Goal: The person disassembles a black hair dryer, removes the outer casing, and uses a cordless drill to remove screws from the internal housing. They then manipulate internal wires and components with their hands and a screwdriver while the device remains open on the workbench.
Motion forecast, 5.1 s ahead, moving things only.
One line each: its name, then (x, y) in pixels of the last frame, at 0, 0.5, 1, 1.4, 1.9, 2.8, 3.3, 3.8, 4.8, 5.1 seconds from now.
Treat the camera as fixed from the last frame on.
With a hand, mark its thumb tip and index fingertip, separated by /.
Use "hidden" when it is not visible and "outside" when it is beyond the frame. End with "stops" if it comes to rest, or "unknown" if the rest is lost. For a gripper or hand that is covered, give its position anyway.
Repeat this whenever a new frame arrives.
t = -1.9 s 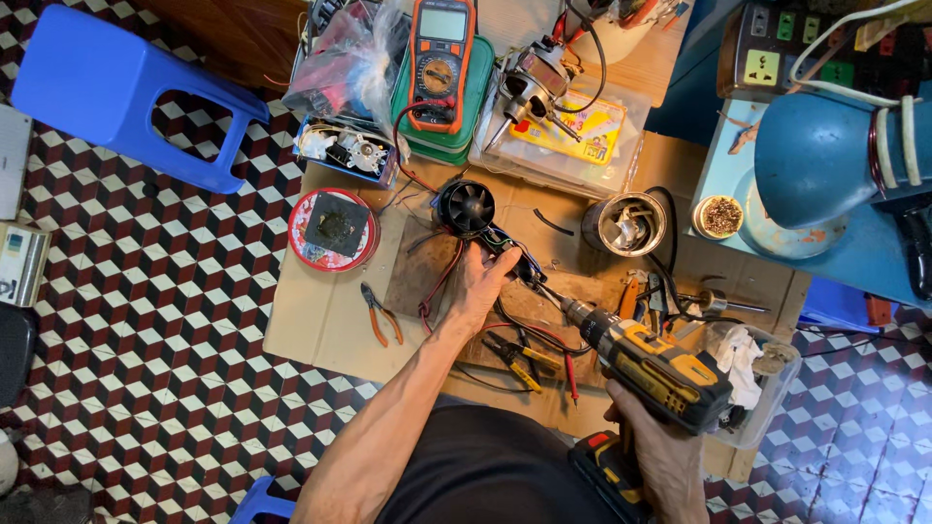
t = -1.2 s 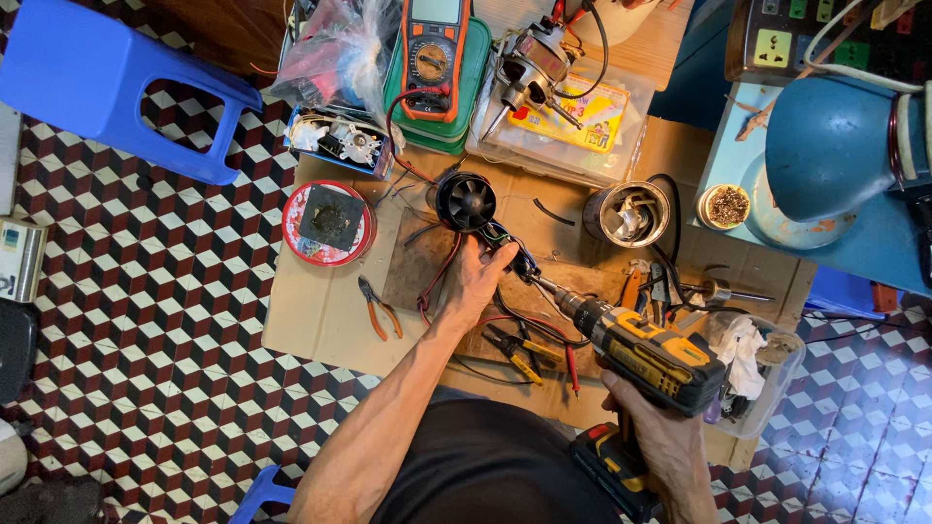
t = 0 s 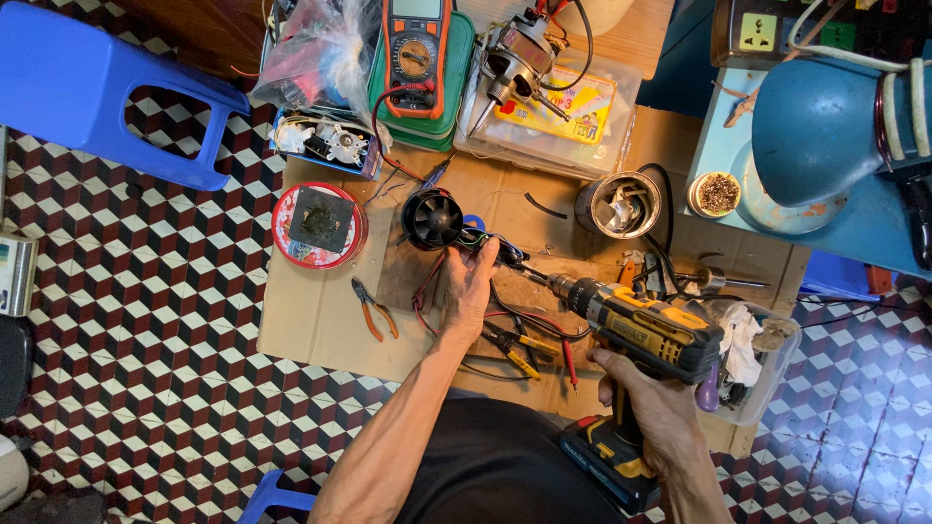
opened black hair dryer: (457, 231) (464, 234) (498, 232) (529, 200) (532, 199) (526, 188) stops
yellow and black cordless drill: (642, 339) (648, 343) (679, 367) (708, 322) (707, 297) (716, 286) (711, 279) (714, 269) (710, 262) (712, 258)
left hand: (491, 244)/(461, 230) (497, 246)/(481, 230) (541, 241)/(527, 231) (571, 209)/(555, 199) (575, 204)/(557, 197) (572, 194)/(530, 199) (584, 199)/(562, 196) (585, 197)/(556, 192) (597, 201)/(540, 202) (598, 199)/(552, 206)
right hand: (599, 359)/(601, 354) (605, 360)/(608, 355) (635, 376)/(634, 367) (666, 339)/(669, 328) (674, 319)/(676, 308) (682, 311)/(681, 293) (681, 306)/(686, 295) (675, 294)/(689, 280) (673, 292)/(680, 269) (677, 287)/(681, 266)

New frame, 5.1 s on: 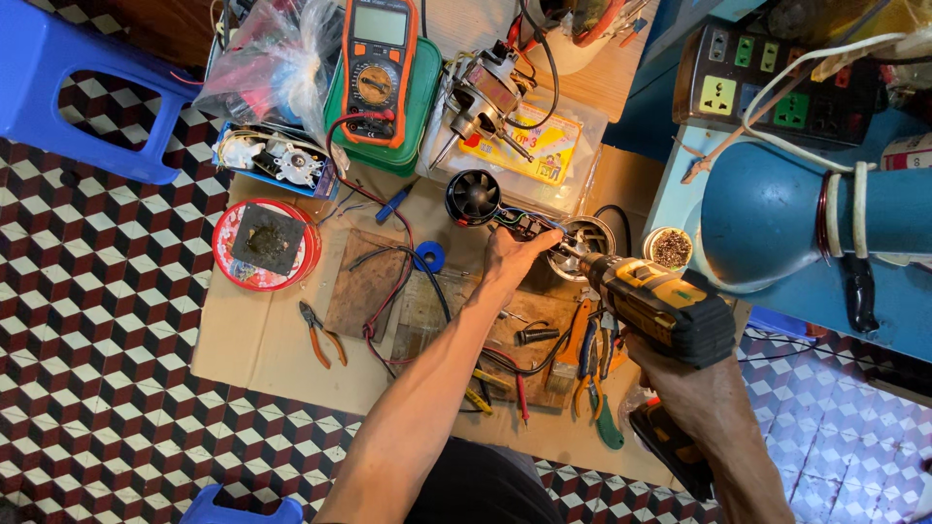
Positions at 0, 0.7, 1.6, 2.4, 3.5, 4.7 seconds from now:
opened black hair dryer: (494, 211) (494, 217) (495, 218) (494, 217) (485, 228) (473, 231)
yellow and black cordless drill: (661, 313) (670, 315) (664, 320) (663, 323) (662, 383) (651, 373)
left hand: (560, 235)/(516, 234) (562, 236)/(539, 246) (559, 239)/(540, 254) (563, 236)/(519, 240) (544, 260)/(525, 243) (528, 261)/(517, 254)
right hand: (626, 339)/(633, 317) (633, 341)/(642, 319) (624, 347)/(633, 330) (622, 346)/(632, 322) (619, 404)/(624, 397) (611, 394)/(616, 378)

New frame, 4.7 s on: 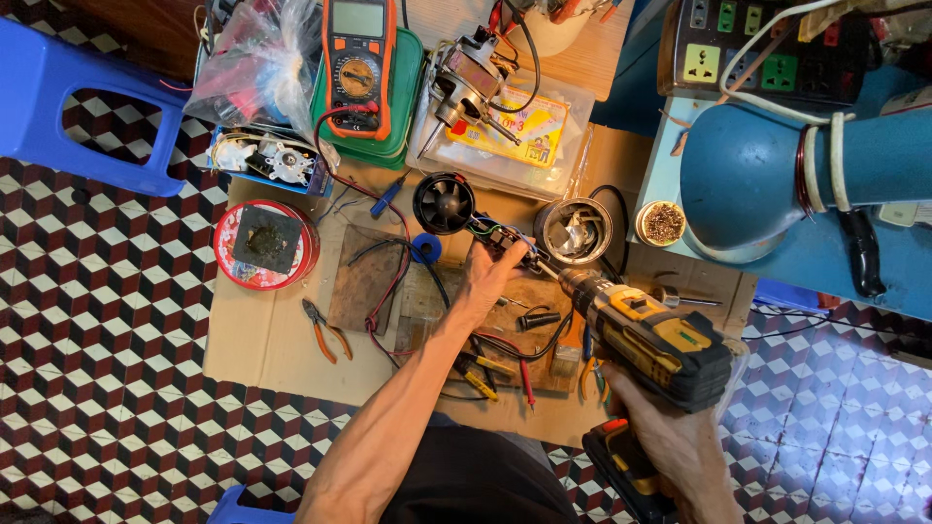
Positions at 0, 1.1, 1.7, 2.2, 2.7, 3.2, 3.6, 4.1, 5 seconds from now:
opened black hair dryer: (467, 218) (453, 237) (451, 235) (445, 239) (439, 232) (413, 254) (397, 259) (389, 263) (400, 259)
yellow and black cordless drill: (650, 346) (625, 368) (627, 372) (637, 385) (634, 381) (595, 333) (581, 357) (582, 367) (705, 383)
left hand: (524, 245)/(514, 239) (501, 270)/(486, 274) (500, 268)/(481, 275) (497, 265)/(496, 259) (490, 257)/(467, 247) (463, 280)/(453, 268) (450, 286)/(437, 275) (444, 289)/(417, 268) (459, 286)/(448, 275)
right hand: (610, 370)/(615, 355) (581, 383)/(585, 386) (587, 390)/(590, 403) (594, 402)/(592, 399) (599, 394)/(600, 377) (569, 337)/(565, 335) (562, 357)/(554, 347) (570, 367)/(565, 356) (694, 376)/(683, 369)

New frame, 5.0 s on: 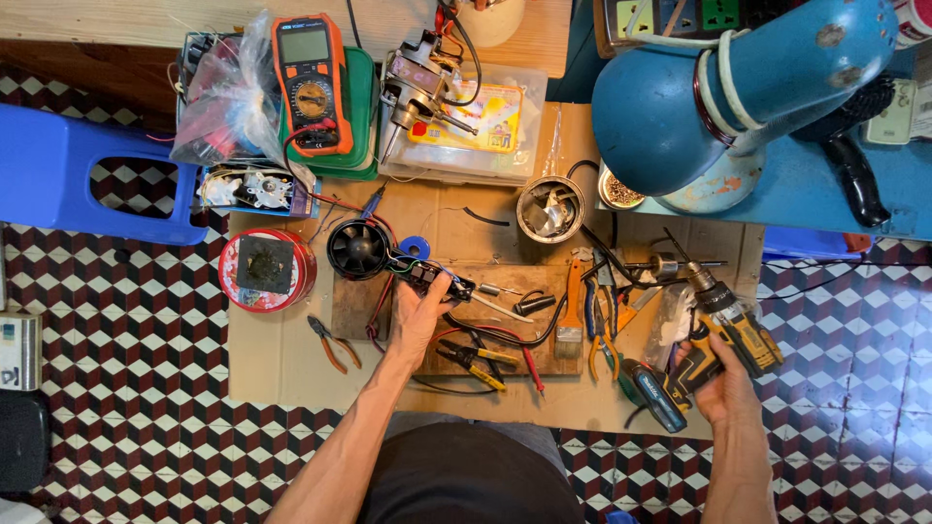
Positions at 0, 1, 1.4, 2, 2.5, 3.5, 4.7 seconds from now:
opened black hair dryer: (387, 261) (413, 260) (410, 258) (417, 261) (419, 255) (424, 229) (426, 236)
yellow and black cordless drill: (722, 342) (704, 334) stops
left hand: (446, 277)/(438, 270) (470, 274)/(461, 269) (468, 272)/(458, 267) (473, 268)/(458, 269) (476, 268)/(460, 273) (476, 262)/(473, 258) (481, 261)/(474, 258)
right hand: (712, 337)/(702, 333) (483, 301)/(484, 286) (480, 297)/(481, 286) (486, 283)/(496, 285) (487, 289)/(495, 286) (481, 291)/(476, 279) (484, 289)/(492, 281)

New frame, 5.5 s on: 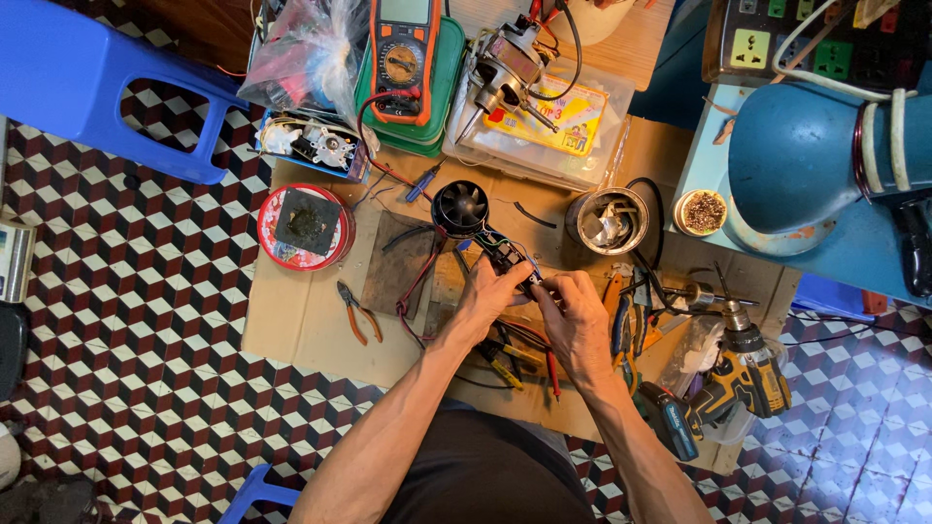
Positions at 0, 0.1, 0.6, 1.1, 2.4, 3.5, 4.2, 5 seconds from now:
opened black hair dryer: (478, 230) (479, 230) (483, 231) (483, 232) (485, 230) (458, 256) (451, 243) (475, 225)
left hand: (529, 264)/(519, 261) (529, 264)/(517, 261) (530, 265)/(521, 262) (532, 267)/(518, 261) (535, 266)/(517, 261) (507, 287)/(480, 281) (498, 272)/(492, 264) (498, 255)/(503, 266)
right hand: (535, 293)/(544, 284) (536, 292)/(543, 284) (537, 296)/(543, 282) (542, 298)/(542, 284) (545, 296)/(547, 289) (559, 264)/(556, 273) (533, 318)/(533, 307) (551, 309)/(539, 313)

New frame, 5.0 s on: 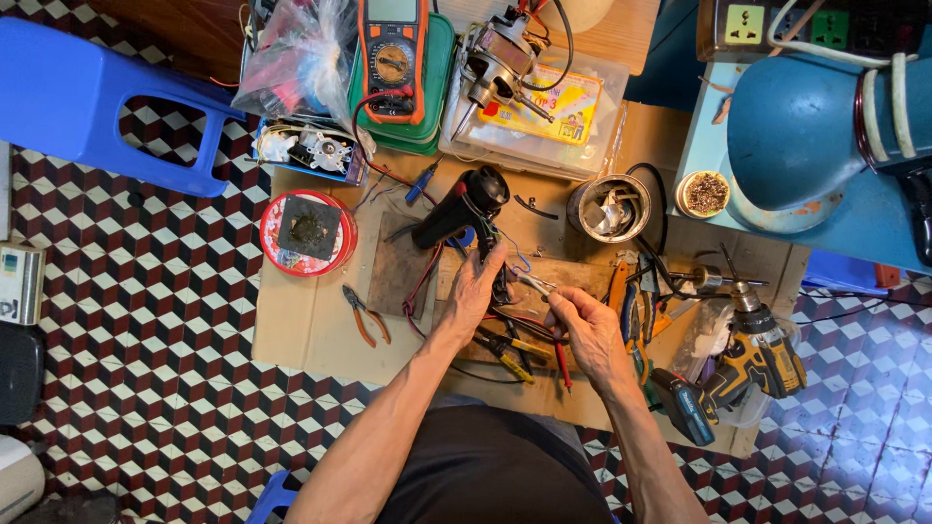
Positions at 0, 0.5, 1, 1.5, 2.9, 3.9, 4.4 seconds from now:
opened black hair dryer: (475, 220) (480, 229) (470, 231) (468, 236) (518, 255) (609, 273) (523, 287)
left hand: (499, 248)/(506, 259) (490, 257)/(508, 266) (472, 262)/(493, 266) (464, 269)/(491, 266) (480, 275)/(524, 281) (566, 319)/(578, 348) (538, 345)/(532, 327)
right hand: (556, 299)/(545, 304) (556, 313)/(545, 316) (542, 319)/(533, 321) (532, 329)/(523, 328) (530, 374)/(522, 359) (676, 319)/(641, 310) (931, 315)/(888, 306)

